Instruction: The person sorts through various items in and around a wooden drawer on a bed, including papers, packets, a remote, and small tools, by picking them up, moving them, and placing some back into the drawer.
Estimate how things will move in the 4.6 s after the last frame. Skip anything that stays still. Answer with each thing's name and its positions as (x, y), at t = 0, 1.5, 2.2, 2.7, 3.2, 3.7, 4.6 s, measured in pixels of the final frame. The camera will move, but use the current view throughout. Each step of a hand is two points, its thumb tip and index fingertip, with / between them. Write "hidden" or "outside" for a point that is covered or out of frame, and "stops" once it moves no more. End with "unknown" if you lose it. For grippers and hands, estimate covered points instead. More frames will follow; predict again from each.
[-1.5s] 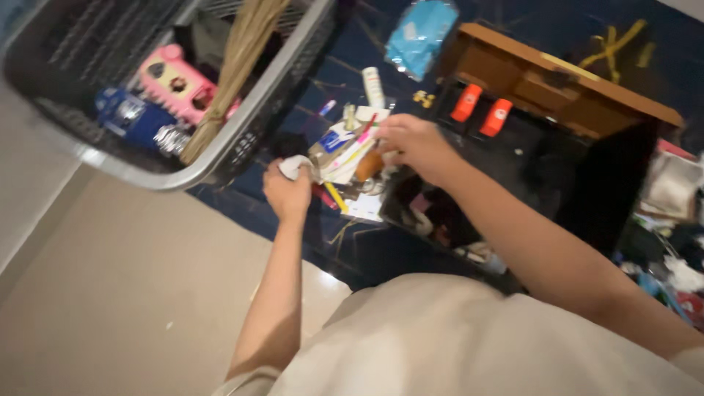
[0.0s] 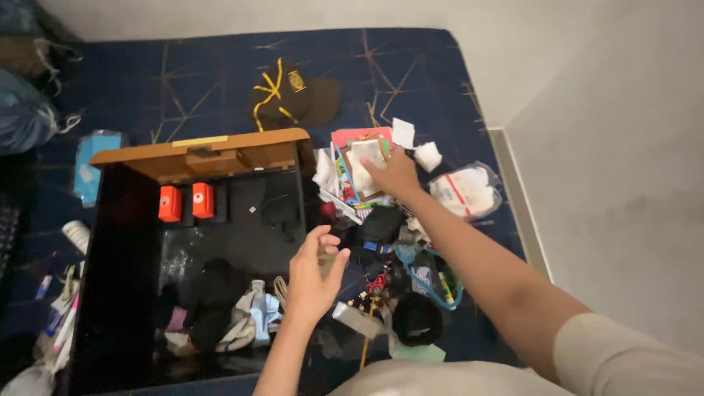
stack of papers and books with photo frame: (363, 167) (367, 172) (377, 158) (396, 135) (367, 165) (290, 201) (276, 270)
small pinkish-white packet: (365, 165) (324, 177) (324, 177) (324, 177) hidden hidden hidden
left hand: (345, 252)/(329, 228) (361, 189)/(346, 178) (379, 170)/(367, 171) (393, 159)/(381, 145) (358, 191)/(341, 170) (252, 238)/(261, 217) (244, 286)/(228, 270)
right hand: (362, 163)/(392, 153) (376, 175)/(391, 158) (380, 164)/(401, 166) (411, 140)/(408, 120) (435, 140)/(397, 147) (399, 222)/(393, 198) (311, 243)/(310, 221)

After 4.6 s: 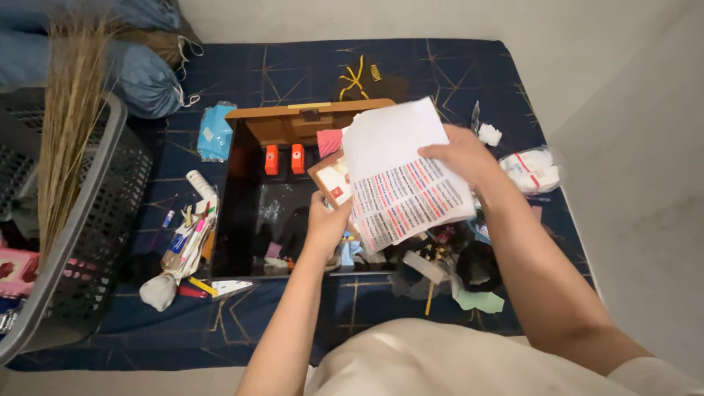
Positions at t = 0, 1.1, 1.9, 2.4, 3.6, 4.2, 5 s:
stack of papers and books with photo frame: (387, 178) (376, 179) (331, 137) (370, 119) (402, 134) (348, 165) (352, 186)
black cloth mask: hidden hidden hidden hidden (337, 163) (287, 174) (278, 178)
left hand: (354, 198)/(336, 191) (340, 198)/(329, 184) (294, 146)/(294, 136) (346, 117)/(338, 97) (358, 175)/(340, 170) (303, 189)/(302, 188) (294, 201)/(262, 177)
right hand: (421, 152)/(417, 141) (418, 141)/(423, 139) (372, 123)/(355, 126) (392, 111)/(380, 118) (413, 118)/(412, 117) (352, 144)/(355, 142) (349, 169)/(379, 161)

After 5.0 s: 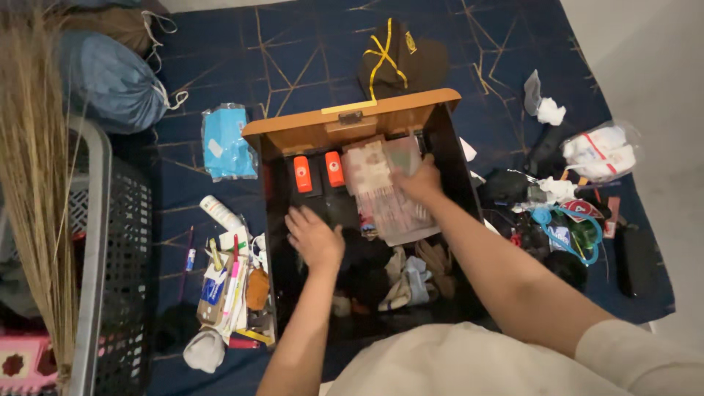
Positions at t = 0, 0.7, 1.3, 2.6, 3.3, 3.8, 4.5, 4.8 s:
small pinkish-white packet: (466, 150) (466, 150) (437, 154) (391, 143) (337, 212) stops
plastic bag of cotton with red stripe: (600, 153) (600, 153) (600, 153) (601, 110) (506, 129) (548, 107) (566, 154) (553, 205)
white cotton wad: (550, 112) (550, 112) (550, 112) (550, 112) (550, 112) (535, 114) (586, 99) (567, 140)
left hand: (338, 229)/(297, 207) (386, 193)/(357, 171) (445, 138)/(431, 120) (400, 144)/(390, 143) (515, 146)/(482, 110) (547, 123)/(518, 107) (558, 160)/(526, 141) (517, 193)/(491, 176)
right hand: (392, 178)/(424, 162) (422, 155)/(422, 140) (441, 165)/(459, 147) (604, 124)/(624, 109) (562, 92)/(551, 83) (532, 134)/(531, 130) (587, 141)/(594, 125) (582, 206)/(597, 162)

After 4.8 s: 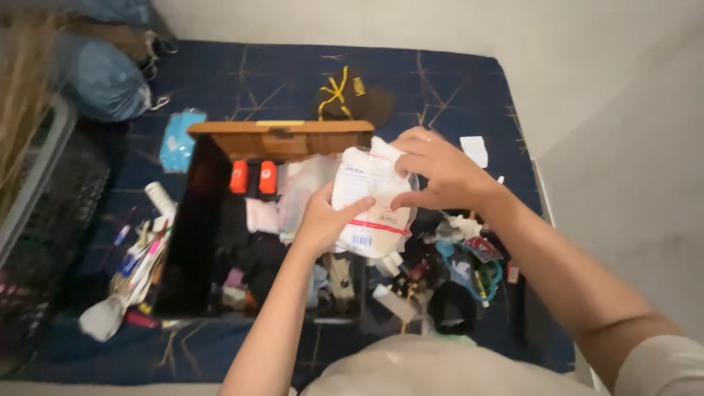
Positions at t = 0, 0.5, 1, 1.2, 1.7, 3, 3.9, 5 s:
plastic bag of cotton with red stripe: (372, 204) (315, 248) (328, 225) (331, 198) (385, 147) (322, 190) stops
white cotton wad: (385, 151) (300, 204) hidden hidden hidden hidden hidden hidden
stamp with dark red knob: hidden hidden hidden hidden hidden hidden (365, 134) (244, 162)
left hand: (370, 201)/(362, 188) (298, 220)/(320, 220) (321, 206)/(326, 191) (323, 190)/(315, 166) (371, 146)/(365, 135) (326, 190)/(312, 164) (283, 172)/(280, 160) (243, 165)/(240, 158)
right hand: (394, 207)/(403, 170) (335, 241)/(335, 223) (339, 196)/(331, 176) (405, 144)/(402, 129) (470, 163)/(470, 161) (362, 191)/(371, 182) (372, 171)/(369, 151) (246, 231)/(250, 216)

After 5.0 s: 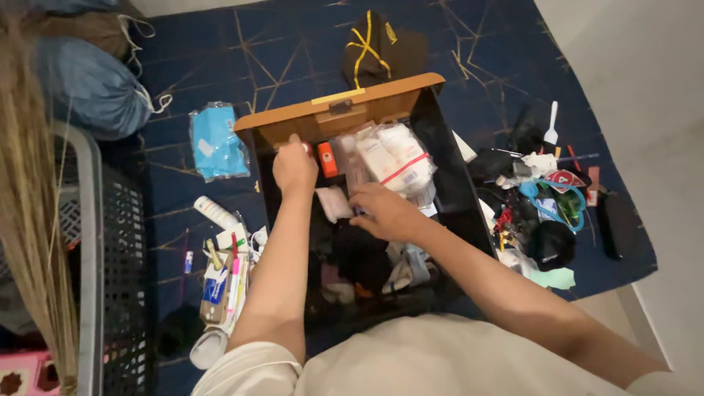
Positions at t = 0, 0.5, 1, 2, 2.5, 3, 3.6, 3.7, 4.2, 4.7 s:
stamp with dark red knob: (307, 150) (314, 160) stops
black zippered case: (488, 165) (488, 165) (495, 168) (512, 175) (498, 198) (461, 213) (351, 279) (345, 282) (317, 309) (306, 301)
left hand: (305, 153)/(299, 147) (325, 175)/(302, 147) (388, 203)/(348, 175) (588, 209)/(548, 161) (602, 235)/(546, 190) (522, 269)/(457, 252) (346, 297)/(344, 276) (342, 300)/(336, 278) (288, 320)/(312, 308) (296, 326)/(275, 308)
right hand: (356, 225)/(354, 208) (354, 223)/(350, 203) (491, 131)/(492, 122) (582, 187)/(579, 155) (606, 219)/(608, 189) (515, 297)/(524, 234) (410, 353)/(405, 342) (400, 350)/(396, 343) (357, 394)/(340, 373) (350, 356)/(349, 348)

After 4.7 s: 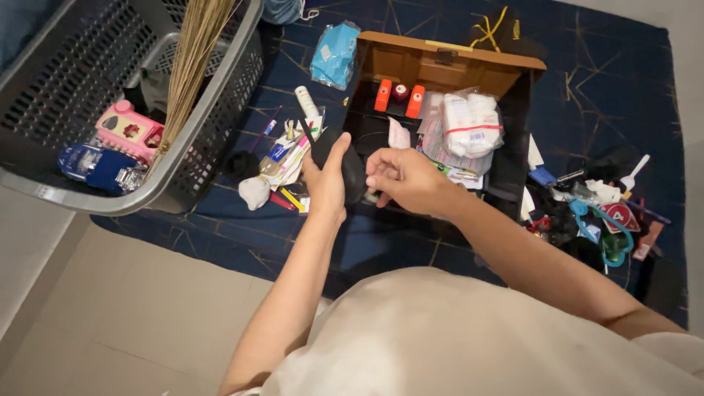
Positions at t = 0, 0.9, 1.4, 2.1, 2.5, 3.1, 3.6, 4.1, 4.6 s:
black zippered case: (345, 171) (379, 158) (365, 157) (353, 142) (351, 133) (368, 131) (422, 154) (513, 209) (565, 218)
left hand: (344, 136)/(331, 134) (386, 133)/(370, 133) (352, 134)/(373, 142) (305, 127)/(334, 121) (316, 118)/(355, 112) (353, 111)/(379, 122) (412, 141)/(425, 142) (521, 238)/(494, 166) (570, 251)/(558, 167)
right hand: (369, 182)/(370, 181) (392, 108)/(391, 106) (368, 137)/(361, 125) (375, 108)/(366, 89) (354, 167)/(354, 83) (352, 173)/(367, 81) (411, 187)/(428, 117) (528, 178)/(501, 182) (575, 199)/(562, 198)

